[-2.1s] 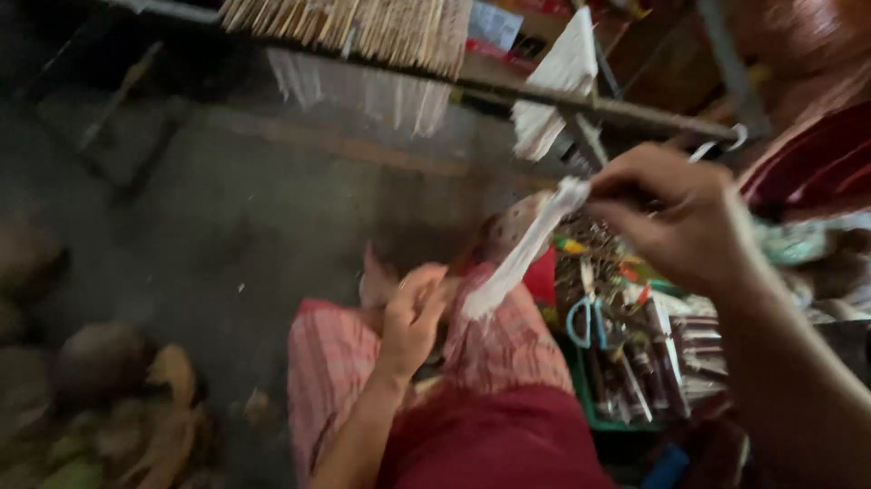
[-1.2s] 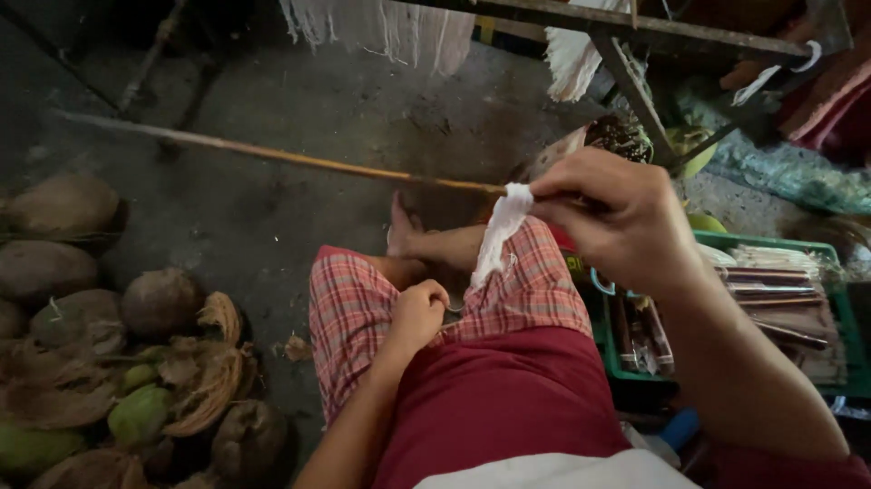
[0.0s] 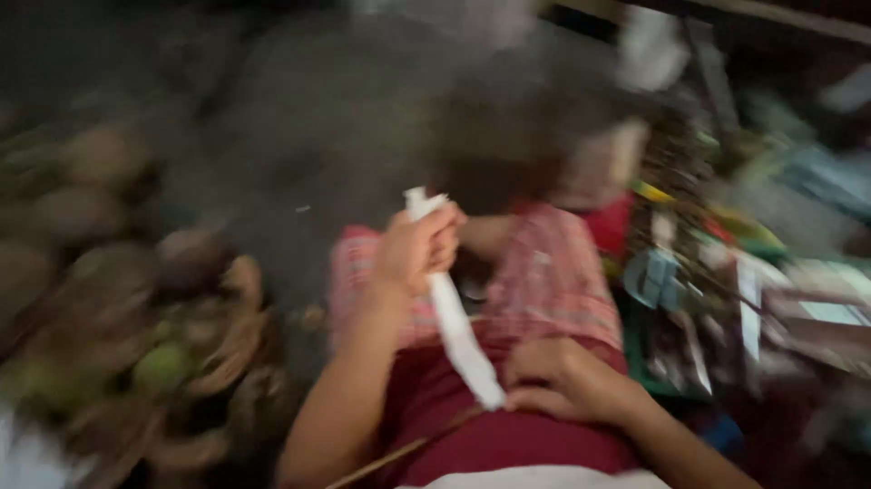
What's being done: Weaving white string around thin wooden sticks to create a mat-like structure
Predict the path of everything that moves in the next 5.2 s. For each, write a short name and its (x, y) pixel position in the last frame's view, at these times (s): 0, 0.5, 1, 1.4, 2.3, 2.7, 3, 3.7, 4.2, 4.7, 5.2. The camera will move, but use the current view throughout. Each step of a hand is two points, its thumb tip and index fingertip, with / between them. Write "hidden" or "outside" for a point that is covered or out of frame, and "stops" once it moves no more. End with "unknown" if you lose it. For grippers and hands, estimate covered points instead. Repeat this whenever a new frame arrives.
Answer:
thin wooden stick: (419, 443) (399, 448) stops
bundle of white strings: (446, 306) (479, 310) (476, 314) (483, 318) (489, 339) (487, 338) (489, 339) (482, 344) (490, 334) (499, 336) (497, 336)
blue-handled scissors: (663, 270) (665, 261) (670, 283) (631, 341) (588, 343) (582, 342) (576, 341) (574, 343) (570, 330) (564, 332) (560, 333)
left hand: (452, 210)/(458, 223) (521, 287)/(508, 308) (516, 276)/(512, 296) (528, 289)/(533, 306) (542, 330)/(538, 351) (532, 334)/(528, 359) (537, 339)/(532, 365) (528, 348)/(518, 366) (515, 325)/(520, 336) (519, 314)/(502, 339) (508, 317)/(491, 335)
right hand: (503, 406)/(509, 397) (645, 288)/(673, 274) (656, 288)/(679, 277) (591, 355)/(603, 299) (566, 404)/(553, 305) (569, 404)/(556, 316) (562, 402)/(546, 313) (563, 409)/(545, 316) (553, 385)/(547, 313) (548, 396)/(535, 307) (543, 403)/(536, 320)

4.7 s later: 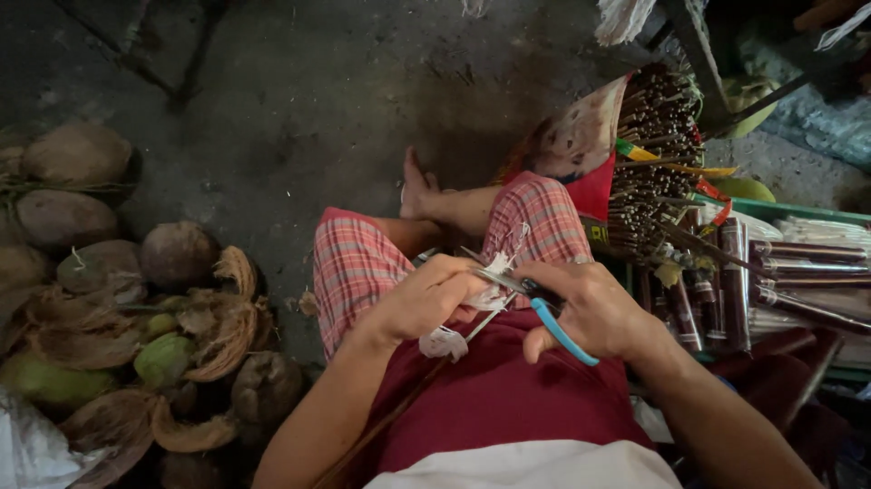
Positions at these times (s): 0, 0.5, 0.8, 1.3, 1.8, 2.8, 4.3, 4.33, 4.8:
bundle of white strings: (470, 307) (472, 307) (465, 305) (469, 306) (466, 305) (473, 308) (437, 319) (437, 318) (447, 319)
blue-handled scissors: (533, 299) (530, 298) (533, 304) (537, 302) (542, 299) (559, 298) (620, 220) (631, 216) (647, 199)
left hand: (489, 284)/(473, 309) (482, 288)/(466, 307) (478, 279)/(466, 299) (479, 281)/(461, 299) (480, 284)/(475, 298) (488, 288)/(480, 303) (461, 296)/(455, 317) (459, 295)/(453, 316) (465, 322)/(450, 332)
right hand: (525, 362)/(509, 276) (520, 369)/(512, 289) (520, 373)/(510, 300) (522, 373)/(511, 298) (522, 369)/(511, 289) (519, 374)/(519, 302) (584, 247)/(610, 218) (591, 239)/(625, 216) (643, 221)/(657, 208)

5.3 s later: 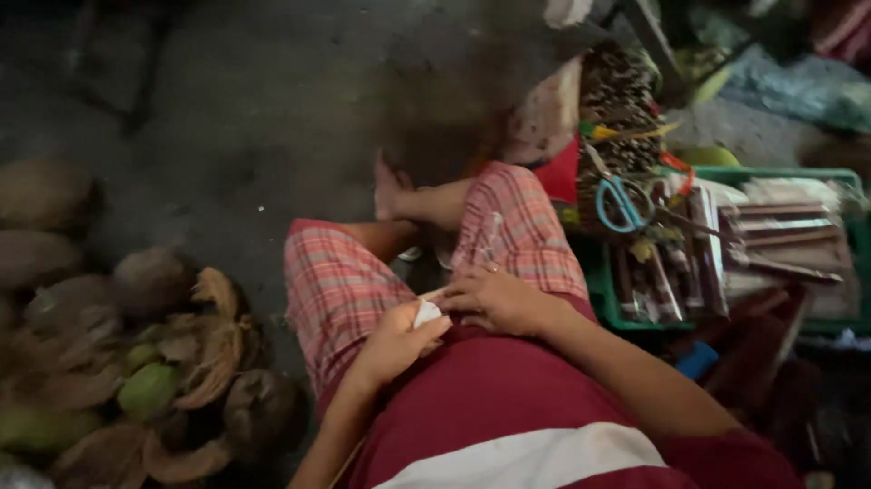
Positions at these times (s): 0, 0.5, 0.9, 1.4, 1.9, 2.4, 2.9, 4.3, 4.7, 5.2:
thin wooden stick: (351, 459) (436, 250) (318, 102) (458, 202) (274, 276) (327, 260) (320, 270) (316, 274) (326, 271) (319, 258)
bundle of white strings: (427, 315) (383, 250) (413, 219) (352, 285) (359, 249) (410, 250) (397, 236) (396, 253) (385, 237) (395, 250)
left hand: (454, 320)/(443, 332) (291, 257)/(263, 240) (404, 243)/(405, 258) (307, 299)/(302, 317) (341, 242)/(315, 232) (386, 244)/(372, 231) (382, 235)/(356, 247) (393, 231)/(354, 267) (393, 232)/(355, 269) (380, 226)/(350, 268)
right hand: (462, 323)/(441, 308) (469, 234)/(471, 248) (412, 277)/(395, 260) (631, 63)/(637, 27) (549, 126)/(546, 137) (407, 225)/(398, 219) (424, 224)/(422, 223) (432, 214)/(431, 223) (417, 208)/(408, 215) (416, 228)/(421, 229)

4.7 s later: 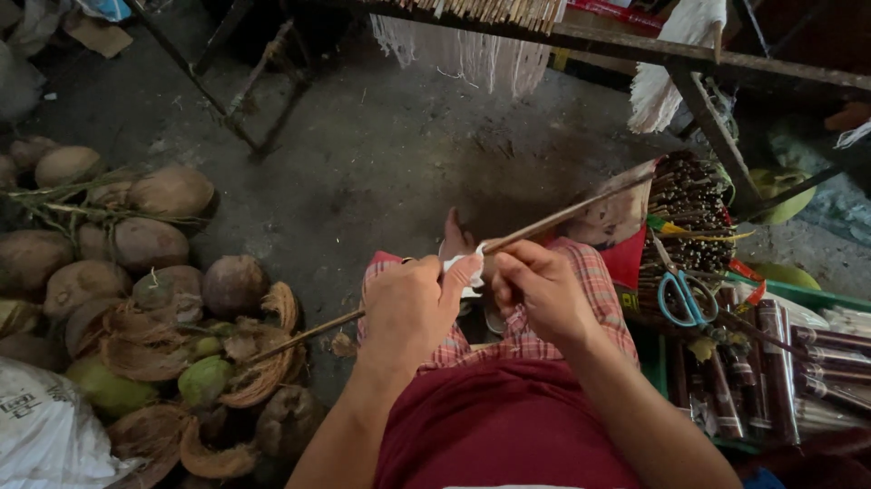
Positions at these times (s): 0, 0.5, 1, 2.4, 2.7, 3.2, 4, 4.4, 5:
thin wooden stick: (442, 277) (440, 266) (442, 274) (423, 280) (431, 269) (428, 276) (405, 270) (408, 239) (439, 267)
bundle of white strings: (467, 273) (475, 285) (479, 286) (474, 289) (474, 277) (475, 281) (463, 283) (438, 269) (469, 302)
left hand: (477, 268)/(435, 295) (468, 261)/(431, 293) (481, 270)/(435, 295) (479, 271)/(435, 294) (468, 268)/(430, 292) (449, 272)/(453, 242) (449, 249)/(440, 265) (435, 230)/(429, 235) (452, 264)/(449, 279)
right hand: (498, 254)/(489, 259) (496, 270)/(500, 272) (517, 251)/(513, 258) (501, 247)/(495, 266) (522, 231)/(510, 254) (502, 259)/(503, 267) (485, 282)/(478, 270) (479, 318)/(476, 306) (469, 279)/(466, 272)

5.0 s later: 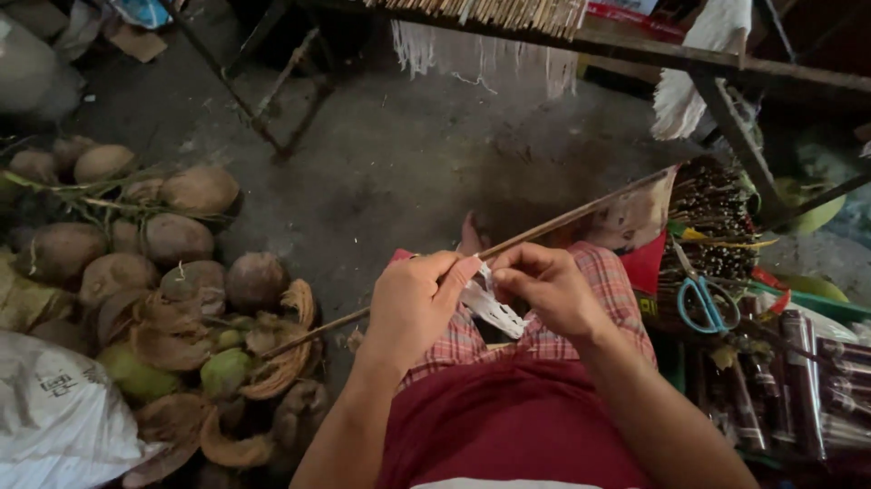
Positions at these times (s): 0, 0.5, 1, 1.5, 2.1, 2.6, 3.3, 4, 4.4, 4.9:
thin wooden stick: (463, 265) (466, 265) (465, 264) (466, 269) (463, 271) (461, 273) (458, 272) (456, 264) (454, 273) (468, 284)
bundle of white strings: (490, 302) (476, 289) (479, 291) (479, 295) (478, 296) (477, 295) (482, 300) (479, 283) (482, 284) (492, 308)
left hand: (476, 263)/(472, 278) (479, 263)/(471, 279) (477, 261)/(470, 273) (483, 266)/(475, 277) (482, 269)/(466, 285) (478, 271)/(470, 281) (483, 271)/(453, 293) (477, 266)/(447, 291) (478, 265)/(432, 302) (491, 277)/(450, 311)
right hand: (490, 280)/(487, 272) (492, 273)/(489, 274) (499, 273)/(499, 263) (502, 278)/(504, 274) (500, 266)/(502, 265) (504, 278)/(509, 274) (499, 276)/(503, 286) (524, 254)/(520, 252) (531, 257)/(522, 256) (547, 277)/(545, 290)

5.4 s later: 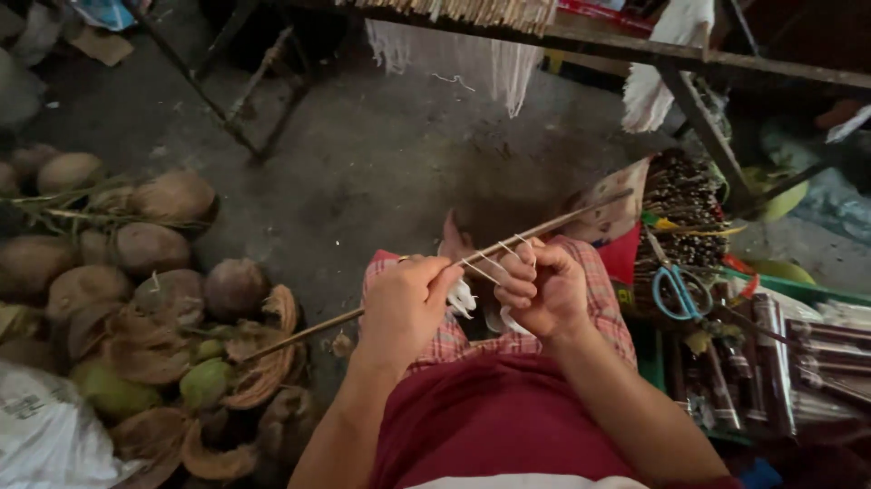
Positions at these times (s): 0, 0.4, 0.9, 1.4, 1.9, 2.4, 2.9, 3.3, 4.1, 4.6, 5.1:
thin wooden stick: (442, 273) (418, 266) (404, 254) (398, 250) (392, 255) (401, 265) (403, 261) (401, 265) (474, 231) (497, 232) (506, 234)
bundle of white strings: (464, 293) (444, 277) (432, 287) (417, 276) (422, 286) (432, 288) (434, 289) (436, 292) (436, 283) (446, 289) (448, 294)
left hand: (463, 274)/(455, 270) (445, 263)/(433, 258) (423, 252)/(420, 246) (421, 240)/(414, 244) (416, 243)/(408, 246) (429, 255)/(420, 256) (431, 251)/(420, 253) (432, 251)/(421, 252) (426, 271)/(398, 295) (427, 272)/(412, 297) (444, 272)/(413, 300)
right hand: (539, 253)/(532, 259) (571, 229)/(569, 238) (548, 233)/(541, 246) (522, 260)/(527, 273) (495, 249)/(497, 222) (495, 241)/(499, 200) (478, 256)/(479, 253) (473, 313)/(480, 308) (469, 234)/(475, 227) (463, 271)/(463, 271) (455, 286)/(456, 284)

